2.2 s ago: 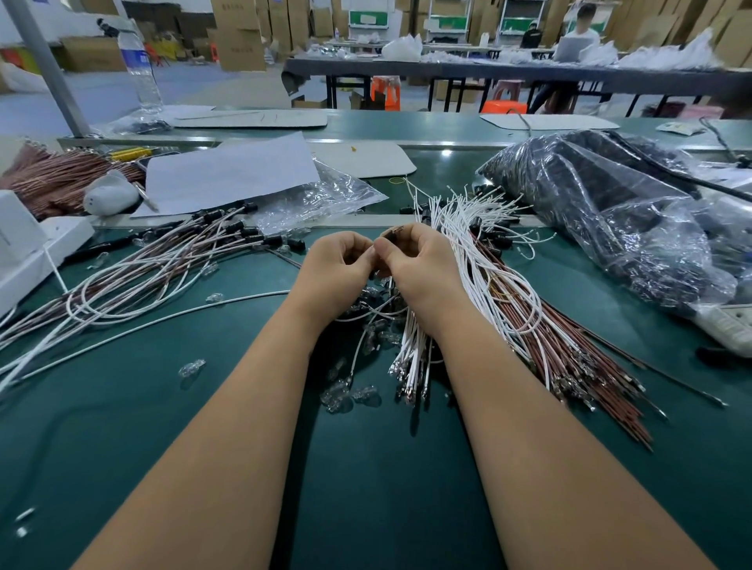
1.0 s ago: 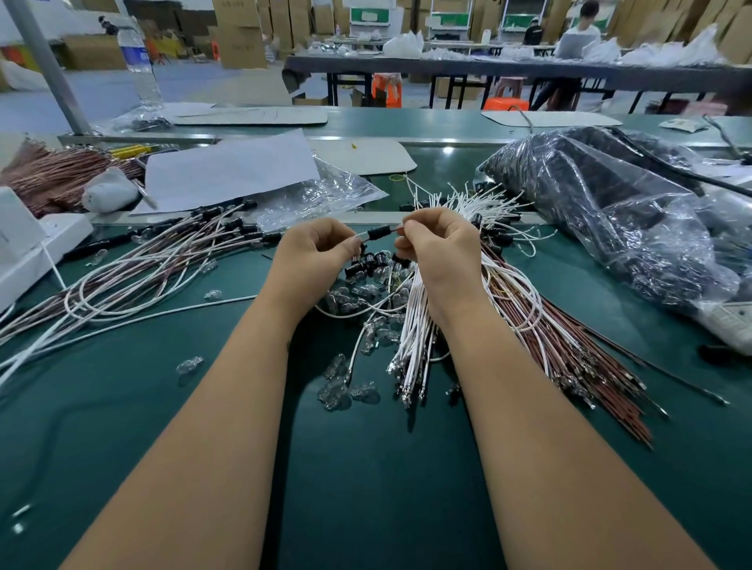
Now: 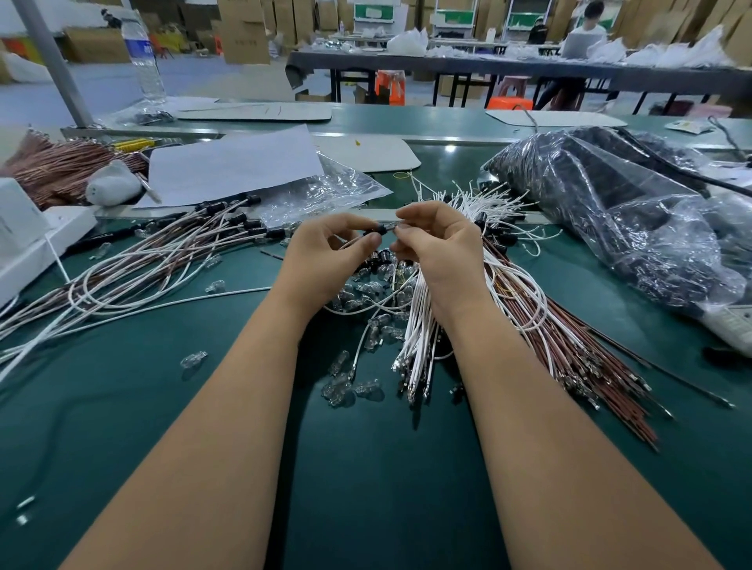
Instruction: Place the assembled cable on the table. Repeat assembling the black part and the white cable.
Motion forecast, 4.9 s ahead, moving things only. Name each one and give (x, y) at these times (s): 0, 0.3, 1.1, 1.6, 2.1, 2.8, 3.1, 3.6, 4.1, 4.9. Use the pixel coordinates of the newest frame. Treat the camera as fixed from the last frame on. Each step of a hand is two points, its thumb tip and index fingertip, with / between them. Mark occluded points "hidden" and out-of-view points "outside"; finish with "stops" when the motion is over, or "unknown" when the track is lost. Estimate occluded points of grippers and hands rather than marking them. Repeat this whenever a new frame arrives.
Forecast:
left hand: (379, 236)/(383, 229) (377, 229)/(380, 219) (375, 238)/(379, 220) (358, 245)/(369, 231) (368, 235)/(371, 237) (371, 237)/(372, 238) (370, 236)/(368, 238) (370, 240)/(375, 234) (369, 234)/(369, 235) (371, 244)/(371, 246)
right hand: (400, 231)/(397, 216) (399, 229)/(395, 219) (394, 220)/(393, 221) (399, 217)/(396, 214) (398, 220)/(393, 217) (401, 223)/(391, 221) (390, 226)/(385, 216) (386, 228)/(387, 218) (388, 231)/(390, 228) (385, 245)/(385, 244)

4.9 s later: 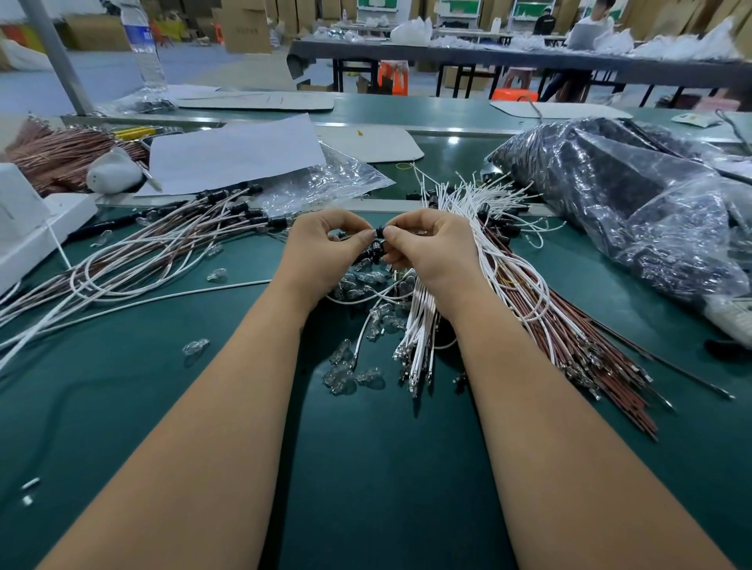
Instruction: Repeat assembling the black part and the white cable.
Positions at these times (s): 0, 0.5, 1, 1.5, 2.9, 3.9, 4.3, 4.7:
black cylindrical socket: (380, 233) (376, 238) (377, 237) (384, 229) (385, 215) (391, 216) (383, 223) (390, 219)
brown wire: hidden hidden hidden hidden hidden (378, 226) (413, 216) (420, 213)
left hand: (372, 233)/(372, 235) (370, 241)/(371, 241) (371, 236)/(372, 233) (367, 237)/(369, 234) (379, 224)/(378, 219) (368, 223)/(367, 223) (374, 227)/(380, 225) (369, 231)/(384, 208)
right hand: (387, 234)/(386, 233) (382, 239)/(382, 237) (384, 237)/(385, 234) (390, 231)/(391, 227) (390, 219)/(393, 210) (396, 215)/(400, 212) (388, 222)/(392, 220) (397, 216)/(400, 212)

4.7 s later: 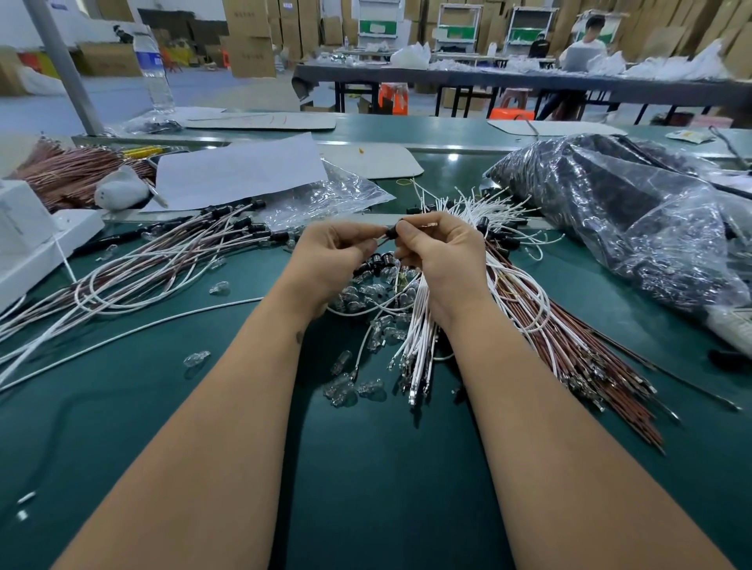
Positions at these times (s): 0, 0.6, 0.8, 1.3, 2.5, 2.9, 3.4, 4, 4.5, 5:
black cylindrical socket: (391, 233) (376, 225) (375, 226) (382, 233) (388, 229) (385, 224) (383, 222) (354, 219) (370, 228) (355, 220)
white cable: (223, 306) (223, 306) (222, 306) (226, 305) (227, 307) (225, 307) (226, 308) (210, 316) (216, 316) (208, 318)
brown wire: (421, 227) (398, 220) (397, 222) (370, 239) (281, 276) (279, 277) (274, 277) (259, 290) (261, 292) (252, 289)
left hand: (371, 245)/(386, 222) (367, 232)/(372, 231) (366, 232)/(371, 231) (370, 239)/(376, 239) (375, 236)/(382, 245) (374, 228)/(376, 238) (367, 234)/(382, 233) (347, 225)/(352, 232) (360, 232)/(368, 233) (351, 234)/(359, 221)
right hand: (398, 230)/(401, 226) (417, 234)/(407, 214) (425, 233)/(410, 218) (414, 226)/(410, 218) (402, 231)/(397, 228) (382, 230)/(393, 238) (398, 225)/(403, 226) (369, 282)/(356, 279) (402, 233)/(390, 236) (394, 222)/(387, 219)

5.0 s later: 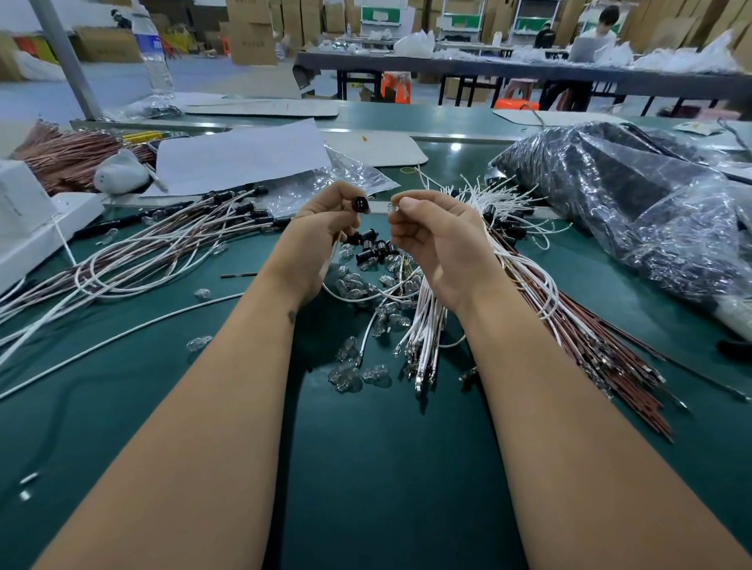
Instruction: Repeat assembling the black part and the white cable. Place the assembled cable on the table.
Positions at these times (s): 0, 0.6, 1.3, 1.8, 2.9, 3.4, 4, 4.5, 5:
black cylindrical socket: (360, 205) (382, 214) (386, 220) (385, 222) (378, 219) (341, 196) (357, 205) (380, 213) (381, 225)
brown wire: (254, 274) (271, 269) (273, 267) (270, 268) (270, 267) (249, 279) (254, 277) (265, 274) (266, 273)
small clear plastic insert: (394, 206) (402, 212) (404, 218) (399, 222) (398, 217) hidden hidden hidden hidden
left hand: (355, 220)/(364, 206) (363, 214)/(374, 223) (370, 219)/(377, 228) (369, 220)/(373, 228) (363, 214)/(368, 230) (323, 210)/(336, 205) (342, 218)/(349, 210) (366, 216)/(372, 229) (365, 222)/(371, 230)
right hand: (399, 207)/(393, 204) (407, 211)/(408, 211) (407, 215)/(407, 215) (404, 219)/(403, 221) (409, 212)/(406, 214) (346, 269)/(352, 276) (361, 278)/(354, 279) (407, 207)/(400, 203) (401, 216)/(395, 217)

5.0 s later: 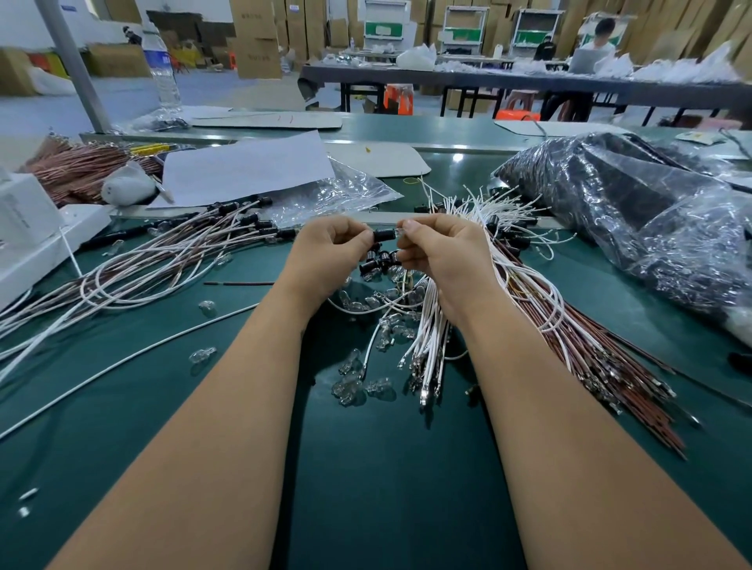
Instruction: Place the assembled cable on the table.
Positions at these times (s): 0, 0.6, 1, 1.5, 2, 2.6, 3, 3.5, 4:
right hand: (404, 227)/(399, 228) (404, 230)/(402, 234) (398, 232)/(397, 231) (399, 233)/(397, 236) (395, 228)/(395, 227) (403, 219)/(400, 226) (397, 226)/(397, 233) (395, 233)/(395, 242) (403, 225)/(401, 232)

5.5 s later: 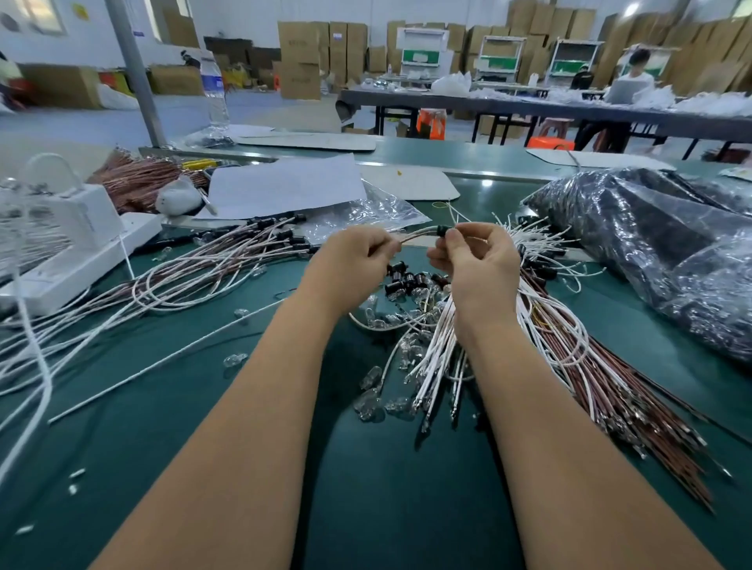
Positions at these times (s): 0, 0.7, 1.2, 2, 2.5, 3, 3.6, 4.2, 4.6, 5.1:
black cylindrical socket: (443, 232) (244, 217) stops
white cable: (241, 320) (186, 317) stops
brown wire: (399, 239) (232, 278) stops
white cable: hidden hidden hidden (491, 218) (516, 292) (536, 303) (533, 300) (535, 294) stops
black cylindrical socket: hidden hidden hidden hidden hidden hidden hidden (404, 283) (395, 261) (394, 246)
left hand: (394, 243)/(390, 261) (374, 262)/(393, 240) (389, 260)/(410, 253) (373, 227)/(374, 240) (412, 253)/(415, 257) (392, 257)/(396, 252) (396, 249)/(394, 262) (405, 288)/(408, 273) (402, 277)/(403, 257) (392, 257)/(394, 237)
right hand: (449, 235)/(453, 230) (492, 281)/(496, 277) (511, 266)/(517, 258) (528, 227)/(516, 224) (418, 247)/(412, 248) (437, 256)/(427, 260) (421, 253)/(418, 258) (437, 255)/(432, 258) (434, 254)/(426, 252) (430, 260)/(422, 260)

